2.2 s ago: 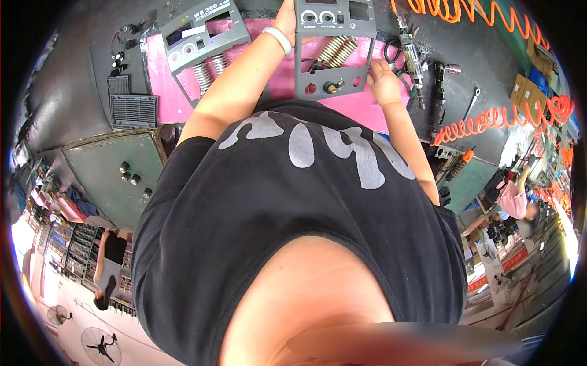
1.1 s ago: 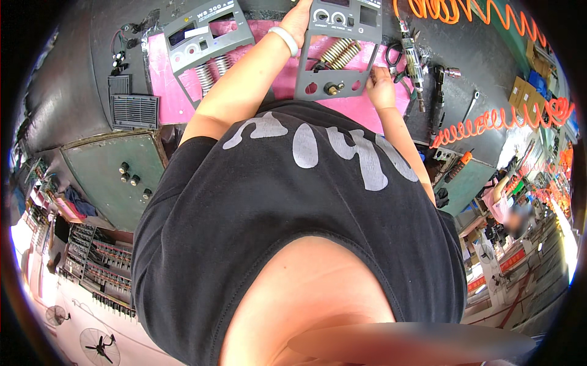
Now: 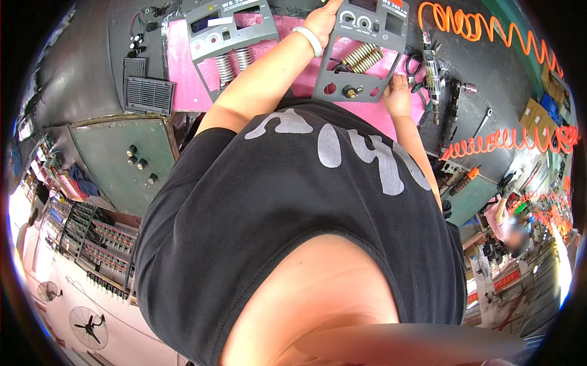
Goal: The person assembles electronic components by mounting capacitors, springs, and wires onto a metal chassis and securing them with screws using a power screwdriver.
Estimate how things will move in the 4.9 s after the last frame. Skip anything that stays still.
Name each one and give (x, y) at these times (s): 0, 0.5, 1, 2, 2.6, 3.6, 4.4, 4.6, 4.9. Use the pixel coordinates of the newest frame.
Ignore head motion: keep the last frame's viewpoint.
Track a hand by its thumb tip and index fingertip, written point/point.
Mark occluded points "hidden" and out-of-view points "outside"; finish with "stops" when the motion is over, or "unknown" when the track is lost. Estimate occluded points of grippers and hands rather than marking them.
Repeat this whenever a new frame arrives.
gray metal front panel with red label: (361, 49) (364, 50) (364, 50) (364, 48) (364, 49) (370, 58) (354, 46) (349, 43) (347, 44)
left hand: outside/(362, 7) outside/(367, 5) outside/(374, 4) (352, 10)/(362, 14) (342, 12)/(353, 20) (365, 23)/(373, 27) (329, 7)/(339, 15) (322, 2)/(331, 9) (323, 1)/(333, 5)
right hand: (389, 83)/(392, 75) (389, 83)/(392, 75) (389, 82)/(390, 77) (381, 31)/(383, 26) outside outside (395, 65)/(404, 60) (395, 98)/(418, 95) (413, 105)/(421, 102)

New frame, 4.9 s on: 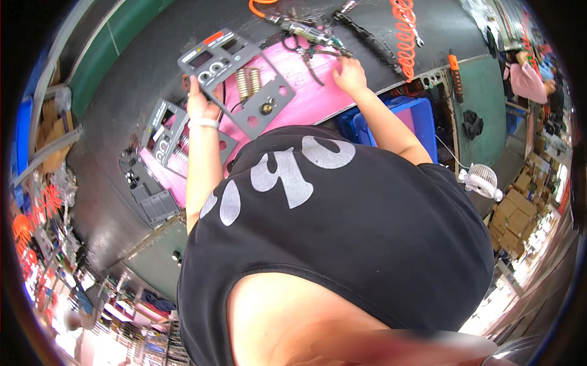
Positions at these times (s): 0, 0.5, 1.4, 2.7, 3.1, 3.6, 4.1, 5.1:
gray metal front panel with red label: (237, 81) (230, 88) (236, 84) (236, 79) (240, 78) (232, 92) stops
silver wrench: (415, 32) (410, 28) (397, 11) (248, 32) (253, 46) (278, 59) (280, 61) (406, 65)
red and black wire harness: (186, 82) (186, 82) (186, 82) (186, 82) (186, 82) (171, 86) hidden hidden
left hand: (192, 76)/(201, 71) (185, 94)/(196, 91) (192, 84)/(209, 87) (198, 77)/(217, 80) (207, 71)/(219, 74) (179, 75)/(180, 80) (102, 150)/(103, 158) (185, 131)/(156, 131)
right hand: (336, 67)/(341, 58) (411, 39)/(413, 41) (385, 48)/(381, 46) (257, 65)/(262, 69) (272, 63)/(279, 74) (284, 83)/(298, 87) (292, 80)/(300, 88) (396, 75)/(398, 77)

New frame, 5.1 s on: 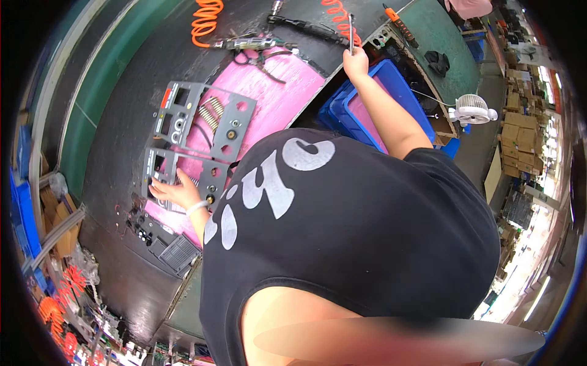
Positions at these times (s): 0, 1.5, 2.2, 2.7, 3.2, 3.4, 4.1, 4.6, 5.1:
orange electric screwdriver: (400, 26) (400, 18) (413, 38) (438, 43) (225, 113) (196, 159) (211, 182) (221, 192) (216, 206)
silver wrench: (351, 35) hidden (329, 6) stops
left hand: (179, 168)/(152, 177) (295, 119)/(280, 99) (284, 124)/(271, 109) (244, 160)/(234, 152) (256, 131)/(262, 126) (253, 126)/(256, 120) (241, 127)/(238, 120) stops
right hand: (347, 48)/(350, 49) (387, 20)/(391, 17) (414, 36)/(403, 39) (461, 50)/(426, 26) (277, 32)/(251, 4) (235, 90)/(216, 54) (236, 123)/(213, 105) (245, 137)/(220, 129) (234, 131)/(212, 117)

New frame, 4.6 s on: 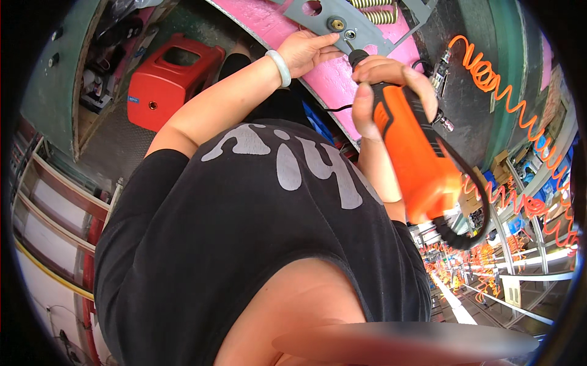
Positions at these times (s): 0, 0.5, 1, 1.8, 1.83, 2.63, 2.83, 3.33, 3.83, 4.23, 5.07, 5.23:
orange electric screwdriver: (406, 142) (436, 128) (441, 146) (464, 107) (465, 109) (446, 115) (458, 108) (450, 109) (461, 109) (466, 144) outside outside
left hand: (337, 33)/(345, 30) (339, 33)/(347, 30) (335, 33)/(343, 33) (342, 40)/(342, 32) (343, 37)/(343, 29) (342, 37)/(350, 28) (342, 38)/(352, 29) (341, 38)/(350, 30) (342, 39)/(351, 29) (321, 41)/(328, 48) outside outside
right hand: (364, 81)/(418, 68) (384, 69)/(436, 61) (394, 85)/(458, 71) (418, 49)/(472, 42) (418, 50)/(472, 43) (391, 55)/(448, 36) (407, 53)/(463, 42) (394, 53)/(447, 34) (411, 56)/(466, 44) (420, 83)/(486, 65) unknown

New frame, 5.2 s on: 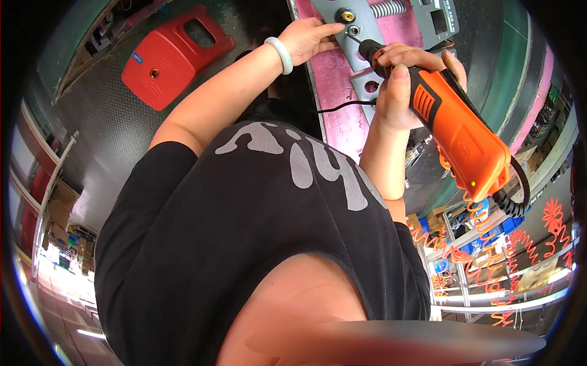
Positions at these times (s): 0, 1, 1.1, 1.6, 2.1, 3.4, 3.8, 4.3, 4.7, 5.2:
orange electric screwdriver: (448, 123) (441, 149) (440, 154) (461, 130) (461, 117) (447, 121) (466, 108) (460, 124) (455, 205) (434, 241)
left hand: (341, 23)/(346, 26) (332, 28)/(334, 40) (331, 30)/(335, 47) (337, 37)/(332, 43) (348, 31)/(345, 34) (343, 31)/(321, 31) (343, 30)/(320, 31) (343, 35)/(321, 35) (331, 43)/(343, 55) (385, 88)/(385, 92)
right hand: (395, 63)/(453, 51) (397, 91)/(462, 76) (393, 96)/(457, 76) (423, 70)/(477, 68) (417, 58)/(469, 55) (405, 61)/(461, 56) (424, 49)/(469, 51) (421, 59)/(472, 60) (426, 150)/(484, 146) (433, 219)/(461, 226)

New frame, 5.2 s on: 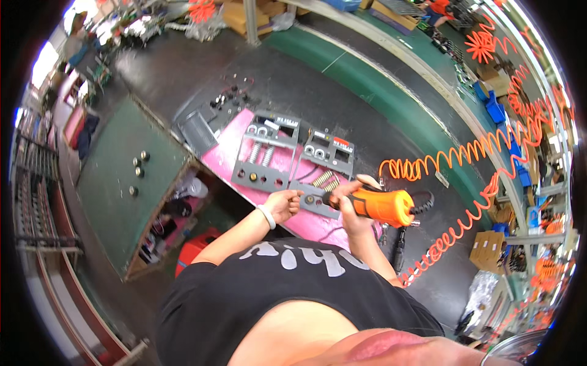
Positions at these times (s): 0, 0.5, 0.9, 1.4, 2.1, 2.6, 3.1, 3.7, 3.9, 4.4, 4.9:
orange electric screwdriver: (376, 204) (411, 230) (411, 217) (406, 204) (386, 209) (368, 230) (360, 217) (347, 224) (348, 243) (345, 249) (341, 244)
left hand: (300, 189)/(305, 191) (301, 61)/(301, 62) outside (298, 65)/(298, 66) (286, 139)/(286, 141) (299, 175)/(298, 176) (293, 184)/(292, 184) (297, 182)/(294, 182) (314, 187)/(312, 187) (319, 197)/(317, 196) (312, 195)/(309, 194)
right hand: (344, 196)/(365, 174) (397, 211)/(417, 208) (397, 200)/(417, 197) (388, 189)/(407, 185) (365, 206)/(377, 204) (349, 232)/(358, 232) (343, 226)/(353, 223) (336, 242)/(348, 237) (334, 259)/(346, 255) (329, 262)/(341, 262) (327, 259)/(337, 257)

